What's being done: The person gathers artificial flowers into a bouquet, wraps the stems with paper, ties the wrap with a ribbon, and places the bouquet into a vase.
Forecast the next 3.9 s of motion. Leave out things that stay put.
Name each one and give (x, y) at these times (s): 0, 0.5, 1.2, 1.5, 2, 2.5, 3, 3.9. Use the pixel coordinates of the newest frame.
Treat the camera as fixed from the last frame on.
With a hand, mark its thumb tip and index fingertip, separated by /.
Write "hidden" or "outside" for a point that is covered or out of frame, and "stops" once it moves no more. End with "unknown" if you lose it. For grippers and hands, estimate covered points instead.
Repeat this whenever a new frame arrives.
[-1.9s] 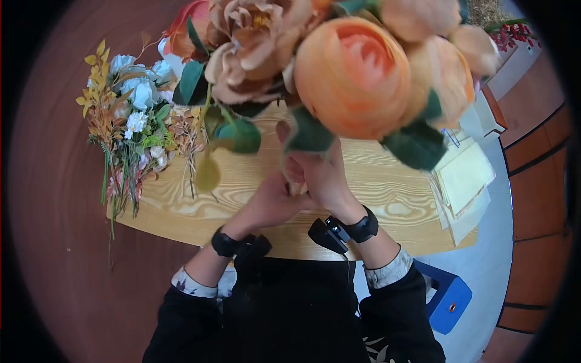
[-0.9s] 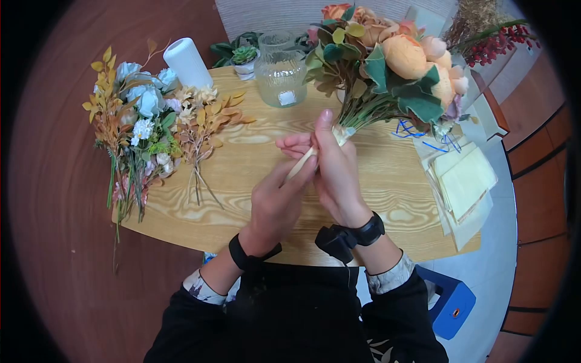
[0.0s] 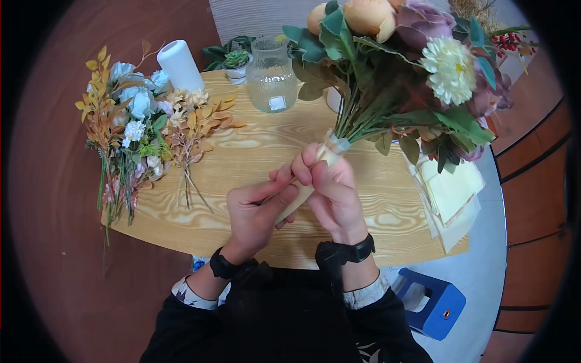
artificial flower bouquet with paper-wrapped stems: (386, 91) (393, 84) (311, 139) (289, 176) (296, 167) (315, 214) (312, 211) (303, 90)
left hand: (290, 190)/(296, 182) (300, 193)/(298, 180) (279, 203)/(282, 173) (262, 259)/(269, 235) (308, 215)/(310, 191) (328, 212)/(324, 195) (311, 206)/(306, 197) (329, 177)/(309, 183)
right hand: (322, 163)/(304, 166) (326, 148)/(311, 157) (284, 172)/(298, 160) (285, 201)/(293, 178) (276, 220)/(270, 203) (344, 283)/(342, 270) (335, 263)/(334, 248) (290, 207)/(286, 201)

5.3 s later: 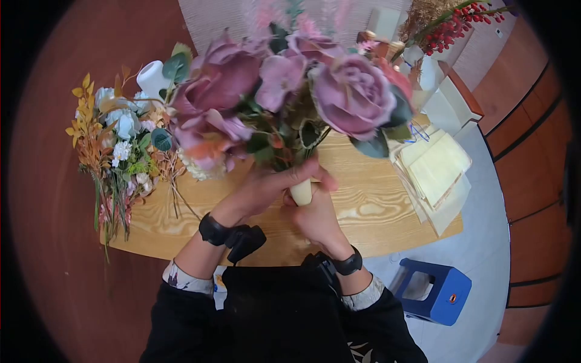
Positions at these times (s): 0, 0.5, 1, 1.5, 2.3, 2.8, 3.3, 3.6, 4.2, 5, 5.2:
artificial flower bouquet with paper-wrapped stems: (290, 109) (290, 108) (280, 98) (302, 125) (407, 83) (386, 92) (346, 105) (326, 107) (258, 129) (256, 136) (256, 124)
thin blue ribbon: hidden hidden hidden hidden hidden hidden (242, 183) (258, 169) (249, 223) (293, 219) (290, 217)
left hand: (312, 156)/(318, 166) (311, 167)/(303, 164) (307, 167)/(289, 159) (317, 179)/(311, 177) (391, 134)/(397, 128) (333, 152)/(336, 145) (236, 186)/(235, 172) (259, 166)/(260, 157) (284, 204)/(287, 196) (280, 225)/(285, 213) (284, 217)/(284, 211)
right hand: (283, 208)/(288, 205) (272, 215)/(276, 207) (274, 232)/(287, 230) (274, 202)/(279, 189) (373, 175)/(390, 183) (356, 183)/(371, 189) (306, 212)/(325, 210) (288, 217)/(308, 216) (263, 247)/(277, 235) (265, 246)/(265, 221) (257, 238)/(255, 200)

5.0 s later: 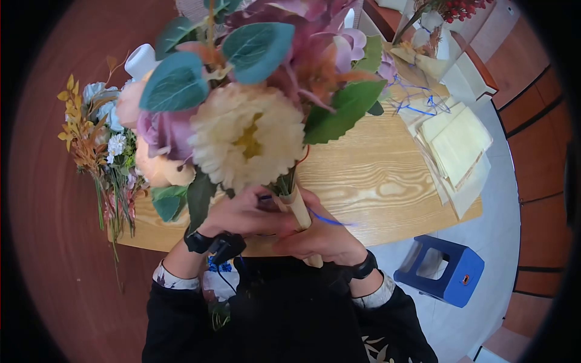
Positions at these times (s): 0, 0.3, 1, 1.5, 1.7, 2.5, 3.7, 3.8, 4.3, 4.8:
artificial flower bouquet with paper-wrapped stems: (259, 113) (257, 100) (237, 112) (277, 161) (249, 112) (270, 97) (279, 138) (267, 126) (248, 134) (284, 104)
thin blue ribbon: (309, 211) (306, 211) (304, 214) (299, 199) (297, 194) (263, 195) (264, 236) (269, 235) (291, 234) (284, 201)
left hand: (293, 218)/(299, 203) (298, 213)/(297, 202) (293, 215)/(291, 201) (282, 194)/(287, 160) (282, 188)/(292, 171) (294, 210)/(288, 195) (277, 215)/(279, 194) (288, 220)/(283, 199) (291, 216)/(286, 203) (263, 213)/(265, 211)
right hand: (278, 245)/(276, 215) (267, 238)/(262, 191) (271, 233)/(270, 203) (276, 228)/(282, 220) (269, 230)/(281, 228) (281, 223)/(287, 179) (300, 215)/(283, 201) (301, 216)/(278, 207) (292, 216)/(279, 208) (308, 200)/(301, 192)

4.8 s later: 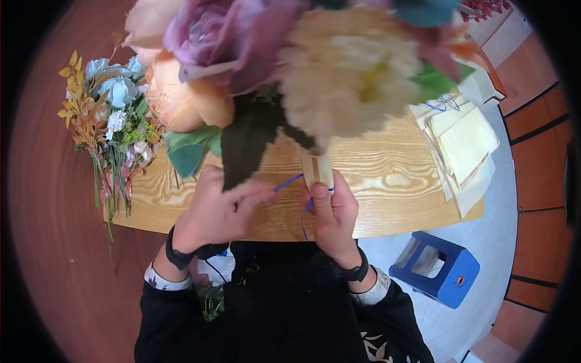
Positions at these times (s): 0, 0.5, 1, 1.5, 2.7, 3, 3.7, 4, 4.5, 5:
artificial flower bouquet with paper-wrapped stems: (295, 82) (267, 83) (299, 74) hidden (281, 100) (255, 102) (336, 66) (333, 72) (319, 86) (264, 92)
thin blue ribbon: (289, 182) (303, 181) (320, 180) (308, 176) (310, 237) (301, 198) (316, 179) (317, 179) (316, 186) (338, 173)
left hand: (266, 194)/(268, 192) (317, 203)/(313, 204) (285, 270)/(303, 274) (394, 295)/(395, 263) (250, 175)/(268, 179) (279, 196)/(277, 195) (295, 216)/(280, 218) (261, 175)/(266, 206) (279, 209)/(283, 233) (374, 202)/(356, 213)
right hand: (315, 183)/(307, 174) (298, 189)/(298, 180) (314, 179)/(299, 193) unknown

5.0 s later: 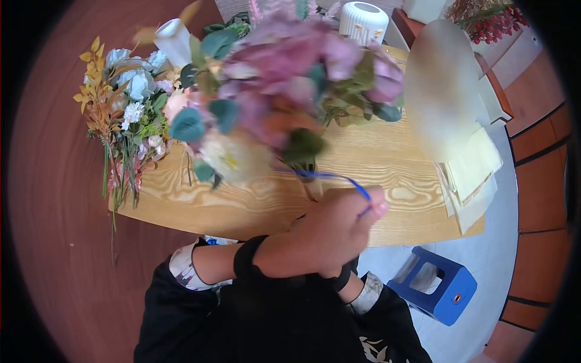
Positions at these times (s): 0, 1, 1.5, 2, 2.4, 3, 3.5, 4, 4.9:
artificial flower bouquet with paper-wrapped stems: (286, 100) (319, 111) (336, 106) (284, 109) (336, 106) (330, 112) (318, 108) (292, 111) (318, 107)
thin blue ribbon: (350, 181) (318, 218) (327, 209) (379, 180) (336, 204) (326, 213) (322, 205) (396, 220) (318, 209)
left hand: (381, 210)/(364, 219) (298, 166)/(322, 175) (293, 195)/(276, 202) (354, 215)/(364, 208) (302, 237)/(324, 228) (304, 181)/(314, 174) (299, 198)/(304, 209) (350, 217)/(368, 205) (300, 188)/(318, 180)
right hand: (312, 202)/(308, 203) (332, 210)/(309, 222) (342, 205)/(321, 215) (327, 209)/(322, 212) (337, 201)/(327, 212) (338, 202)/(316, 219) (333, 200)/(317, 209) (330, 207)/(323, 209) (328, 202)/(311, 216)

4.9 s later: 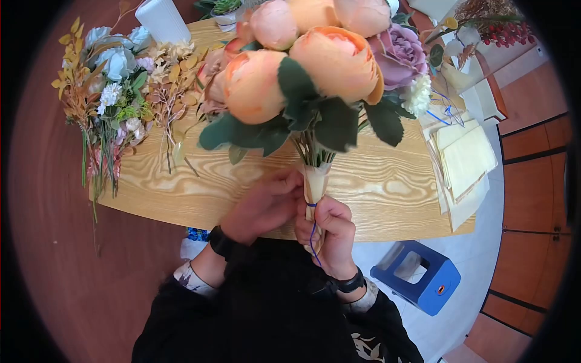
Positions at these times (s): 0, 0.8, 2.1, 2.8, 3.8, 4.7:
artificial flower bouquet with paper-wrapped stems: (318, 91) (306, 119) (322, 143) (305, 133) (303, 131) (305, 137)
thin blue ribbon: (311, 205) (302, 201) (304, 232) (290, 222) (292, 222) (292, 230)
left hand: (292, 180)/(311, 171) (291, 199)/(296, 194) (290, 231)/(304, 224) (287, 225)/(290, 217) (275, 231)/(283, 221) (274, 233)/(280, 225)
right hand: (324, 198)/(305, 212) (305, 211)/(301, 196) (305, 239)/(309, 237) (298, 229)/(296, 214) (293, 222)/(289, 225) (306, 226)/(303, 229)

